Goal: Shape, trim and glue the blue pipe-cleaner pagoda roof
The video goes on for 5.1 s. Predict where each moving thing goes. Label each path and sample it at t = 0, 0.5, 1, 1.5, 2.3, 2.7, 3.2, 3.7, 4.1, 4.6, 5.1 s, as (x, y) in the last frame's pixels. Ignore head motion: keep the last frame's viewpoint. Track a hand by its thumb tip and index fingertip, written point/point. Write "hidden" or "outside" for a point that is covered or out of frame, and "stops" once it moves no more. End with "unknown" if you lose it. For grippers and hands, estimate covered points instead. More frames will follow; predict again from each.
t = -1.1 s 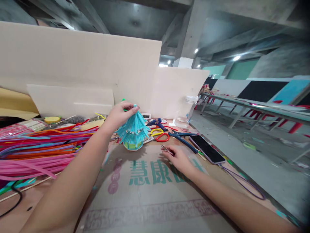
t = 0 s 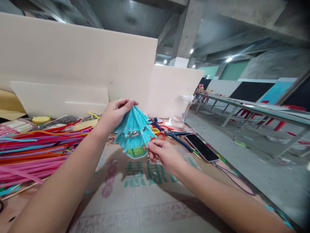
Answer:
blue pipe-cleaner pagoda: (135, 131) (136, 133) (131, 132) (128, 130) (131, 133) (127, 130) (127, 133) (130, 133) (129, 135) (129, 137) (128, 138)
left hand: (135, 101)/(137, 104) (139, 102)/(140, 106) (131, 99)/(132, 104) (124, 96)/(126, 101) (131, 101)/(131, 107) (119, 95)/(122, 99) (114, 92)/(117, 96) (120, 95)/(123, 98) (121, 97)/(122, 100) stops
right hand: (149, 140)/(149, 149) (150, 142)/(152, 137) (167, 127)/(164, 136) (158, 129)/(153, 135) (174, 116)/(173, 125) (177, 117)/(178, 124) (161, 130)/(163, 134) (151, 147)/(151, 147) (158, 131)/(159, 139) (204, 100)/(198, 111) (154, 142)/(150, 137)

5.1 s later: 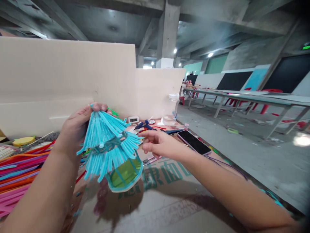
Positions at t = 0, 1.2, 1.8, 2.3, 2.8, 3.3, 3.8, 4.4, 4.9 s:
blue pipe-cleaner pagoda: (110, 148) (117, 141) (118, 139) (122, 139) (123, 142) (121, 141) (122, 143) (121, 144) (124, 150)
left hand: (96, 108)/(97, 110) (115, 112)/(119, 114) (115, 113)/(116, 116) (115, 111)/(115, 114) (120, 114)/(118, 116) (118, 114)/(119, 116) (118, 113)/(118, 116) (117, 113)/(117, 117) (123, 116)/(124, 121)
right hand: (140, 147)/(137, 142) (161, 137)/(159, 138) (152, 137)/(150, 142) (136, 155)/(135, 157) (135, 156)/(139, 160) (137, 155)/(138, 153) (137, 159)/(136, 161) (142, 149)/(143, 151) (144, 155)/(142, 160)

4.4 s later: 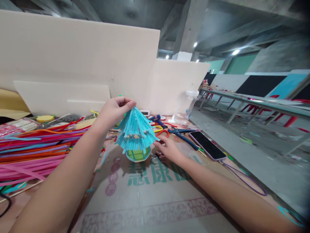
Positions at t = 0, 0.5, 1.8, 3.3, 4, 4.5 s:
blue pipe-cleaner pagoda: (137, 134) (139, 141) (140, 143) (138, 134) (139, 140) (141, 147)
left hand: (137, 102)/(135, 106) (143, 106)/(142, 111) (143, 112)/(145, 117) (138, 104)/(137, 107) (142, 105)/(140, 110) (145, 113)/(145, 117)
right hand: (154, 143)/(154, 145) (155, 149)/(152, 153) (150, 155)/(148, 157) (160, 137)/(158, 139) (154, 156)/(150, 158) (149, 159)/(144, 157)

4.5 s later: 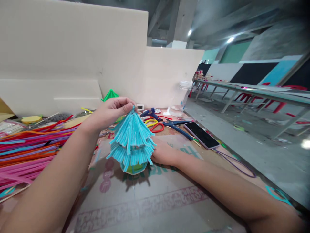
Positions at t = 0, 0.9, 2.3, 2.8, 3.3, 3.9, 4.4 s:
blue pipe-cleaner pagoda: (133, 142) (124, 129) (118, 125) (121, 125) (126, 134) (127, 132) (132, 133)
left hand: (135, 105)/(135, 110) (125, 94)/(123, 101) unknown
right hand: (144, 153)/(139, 152) (147, 139)/(146, 141) (149, 139)/(146, 135) (151, 137)/(150, 135) (154, 138)/(151, 136) (148, 147)/(144, 144) (145, 147)/(143, 146)

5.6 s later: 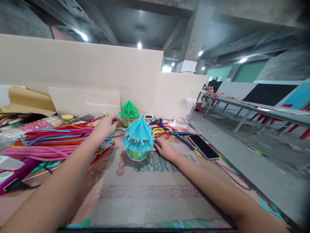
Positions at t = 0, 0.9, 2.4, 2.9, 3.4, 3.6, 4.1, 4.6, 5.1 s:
blue pipe-cleaner pagoda: (139, 138) (137, 133) (141, 135) (143, 137) (144, 137) (144, 134) (144, 135) (144, 134) (146, 134)
pink thread snips: (162, 148) (162, 148) (162, 148) (162, 148) (162, 148) (162, 148) (159, 148) (163, 116) (157, 119)
left hand: (122, 122)/(123, 122) (128, 146)/(127, 145) unknown
right hand: (155, 144)/(152, 142) (144, 140)/(146, 142) (145, 119)/(139, 118) (145, 123)/(141, 120) (145, 123)/(142, 119) (149, 119)/(145, 117) (162, 152)/(159, 151) (166, 121)/(159, 114) (161, 124)/(154, 122)

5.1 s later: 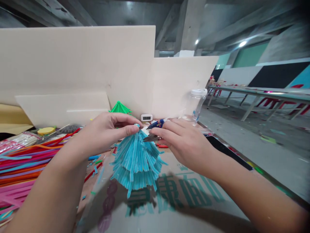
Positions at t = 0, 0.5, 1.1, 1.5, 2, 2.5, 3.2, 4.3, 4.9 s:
blue pipe-cleaner pagoda: (138, 160) (139, 161) (141, 162) (142, 163) stops
pink thread snips: (153, 136) (152, 139) (154, 139) (153, 141) (154, 142) (154, 143) (156, 140) (156, 141) (154, 143)
left hand: (141, 129)/(143, 129) (142, 130)/(144, 130) (144, 132)/(146, 132) (144, 133)/(147, 132) stops

